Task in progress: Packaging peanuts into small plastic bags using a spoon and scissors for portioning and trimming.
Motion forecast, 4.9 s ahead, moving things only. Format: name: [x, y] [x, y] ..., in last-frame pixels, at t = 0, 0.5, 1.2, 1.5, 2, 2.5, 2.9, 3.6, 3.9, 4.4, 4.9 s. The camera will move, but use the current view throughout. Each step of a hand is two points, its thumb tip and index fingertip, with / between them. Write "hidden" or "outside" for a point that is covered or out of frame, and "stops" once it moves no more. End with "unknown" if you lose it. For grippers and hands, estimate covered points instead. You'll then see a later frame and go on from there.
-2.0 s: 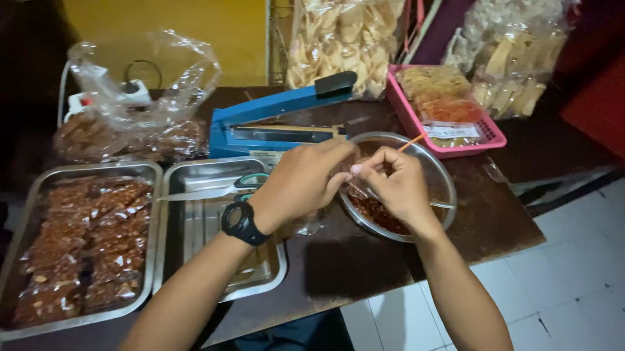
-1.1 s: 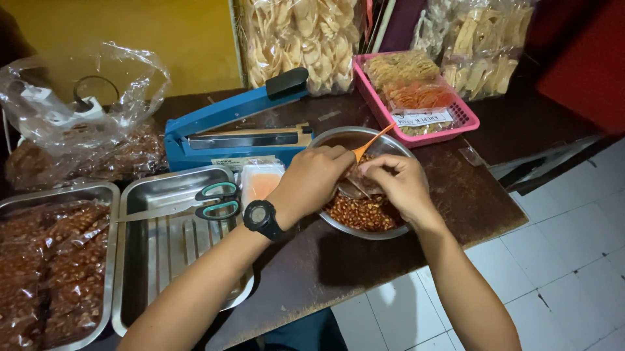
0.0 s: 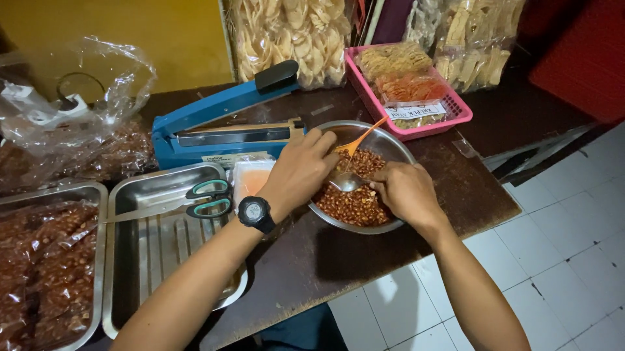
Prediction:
small clear plastic peanut bag: [338, 170] [342, 177] [347, 179] [345, 176] [341, 170] [346, 165] [349, 174] [349, 178] [351, 175] [354, 177] [318, 178]
metal spoon: [359, 182] [381, 183] [378, 157] [375, 147] [368, 193] [398, 156] [388, 149] [379, 156] [397, 154] [379, 185] [379, 185]
left hand: [330, 157]/[329, 161] [330, 156]/[327, 165] [343, 167]/[351, 164] [335, 165]/[343, 159] [326, 158]/[334, 159] [336, 158]/[341, 158] [338, 161]/[347, 161] [348, 166]/[351, 160] [345, 163]/[346, 158] [347, 166]/[346, 164] [310, 156]/[311, 152]
right hand: [375, 185]/[369, 183] [393, 195]/[387, 190] [385, 167]/[383, 160] [387, 157]/[392, 156] [377, 196]/[371, 189] [408, 161]/[406, 157] [402, 158]/[399, 154] [389, 163]/[391, 158] [405, 162]/[404, 160] [363, 161]/[361, 153] [324, 156]/[321, 157]

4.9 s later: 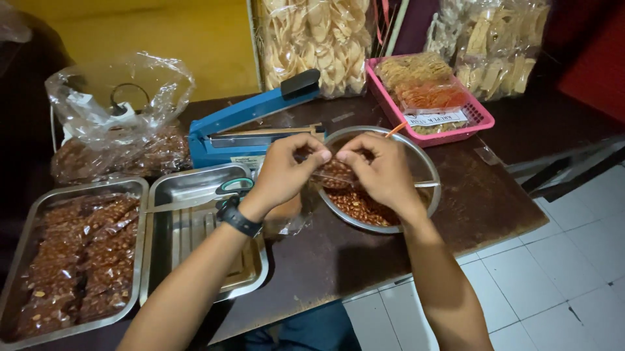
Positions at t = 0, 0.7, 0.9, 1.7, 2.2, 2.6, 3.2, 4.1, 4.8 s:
small clear plastic peanut bag: [335, 174] [218, 177] [203, 175] [191, 184] [183, 183] [186, 188] [172, 184] [183, 181] [176, 172]
left hand: [327, 153]/[329, 149] [212, 158]/[205, 152] [195, 159]/[189, 152] [183, 168]/[180, 164] [169, 171]/[167, 167] [175, 172]/[172, 166] [128, 172]/[156, 155] [167, 171]/[162, 161] [148, 167]/[144, 163]
right hand: [341, 154]/[338, 154] [215, 157]/[217, 156] [204, 155]/[203, 155] [191, 165]/[189, 165] [182, 166]/[178, 166] [188, 175]/[183, 167] [196, 171]/[182, 168] [191, 159]/[190, 152] [194, 155]/[197, 147]

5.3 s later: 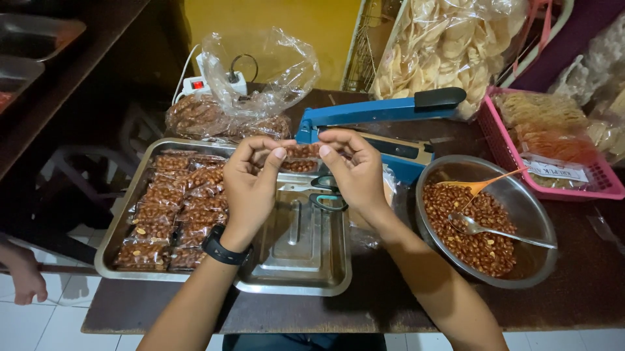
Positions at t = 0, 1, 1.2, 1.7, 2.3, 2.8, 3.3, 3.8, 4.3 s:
small clear plastic peanut bag: [302, 158] [305, 167] [309, 172] [326, 177] [326, 179] [326, 179] [328, 179] [329, 180] [331, 184]
left hand: [281, 147]/[280, 145] [294, 157]/[298, 150] [301, 159]/[305, 154] [313, 168]/[313, 158] [314, 168]/[313, 163] [311, 169]/[312, 170] [313, 169]/[316, 168] [313, 171]/[319, 171] [322, 178]/[325, 180]
right hand: [321, 146]/[321, 135] [316, 157]/[316, 152] [316, 162]/[316, 150] [340, 166]/[340, 160] [345, 169]/[345, 162] [344, 168]/[344, 172] [348, 171]/[348, 173] [344, 177]/[342, 174] [343, 180]/[341, 180]

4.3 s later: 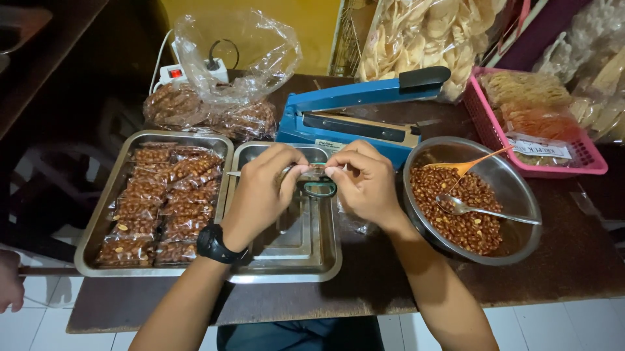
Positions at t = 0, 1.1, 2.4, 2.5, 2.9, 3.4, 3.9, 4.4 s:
small clear plastic peanut bag: [314, 172] [315, 174] [317, 170] [325, 167] [349, 144] [351, 140] stops
left hand: [305, 166]/[308, 167] [298, 159]/[301, 161] [305, 150]/[308, 150] [310, 144]/[315, 146] [341, 122]/[340, 124] [359, 74]/[361, 80] [362, 94]/[356, 103] [360, 106]/[354, 112]
right hand: [328, 167]/[325, 167] [333, 162]/[331, 163] [337, 152]/[335, 151] [344, 152]/[341, 153] [362, 138]/[367, 135] [361, 137]/[368, 133] [366, 134]/[378, 135] [364, 135]/[374, 138]

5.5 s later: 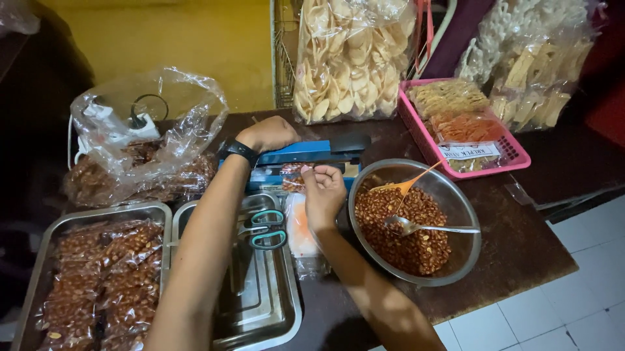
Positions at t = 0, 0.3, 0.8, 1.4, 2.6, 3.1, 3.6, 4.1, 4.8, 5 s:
left hand: [300, 139]/[301, 145] [297, 137]/[299, 145] [301, 138]/[300, 146] [325, 139]/[306, 151] [320, 139]/[307, 152] [320, 139]/[308, 152] [321, 138]/[306, 153] [313, 174]/[295, 155] [313, 159]/[299, 150] [313, 155]/[301, 152]
right hand: [306, 169]/[317, 170] [306, 169]/[316, 169] [306, 170]/[315, 168] [305, 168]/[314, 167] [348, 130]/[342, 136] [345, 127]/[351, 149] [347, 129]/[343, 139] [347, 132]/[345, 148] [349, 132]/[348, 153] [349, 133]/[346, 153]

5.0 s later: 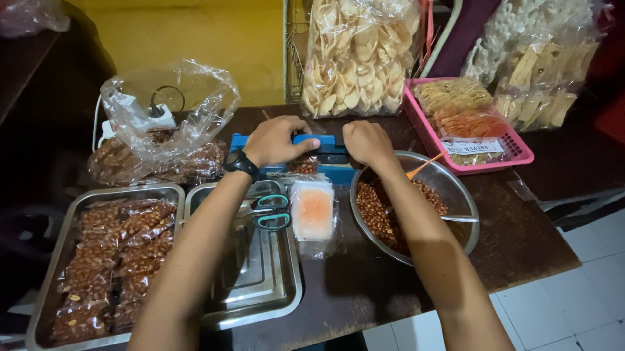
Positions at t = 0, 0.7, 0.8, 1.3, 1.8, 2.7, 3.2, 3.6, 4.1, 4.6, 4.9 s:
left hand: [318, 142]/[307, 140] [317, 139]/[303, 147] [317, 130]/[306, 144] [313, 124]/[306, 146] [313, 131]/[310, 141] [312, 134]/[311, 137] [315, 136]/[308, 137] [316, 140]/[309, 139] [316, 142]/[306, 135] [303, 155]/[295, 123] [301, 170]/[285, 156]

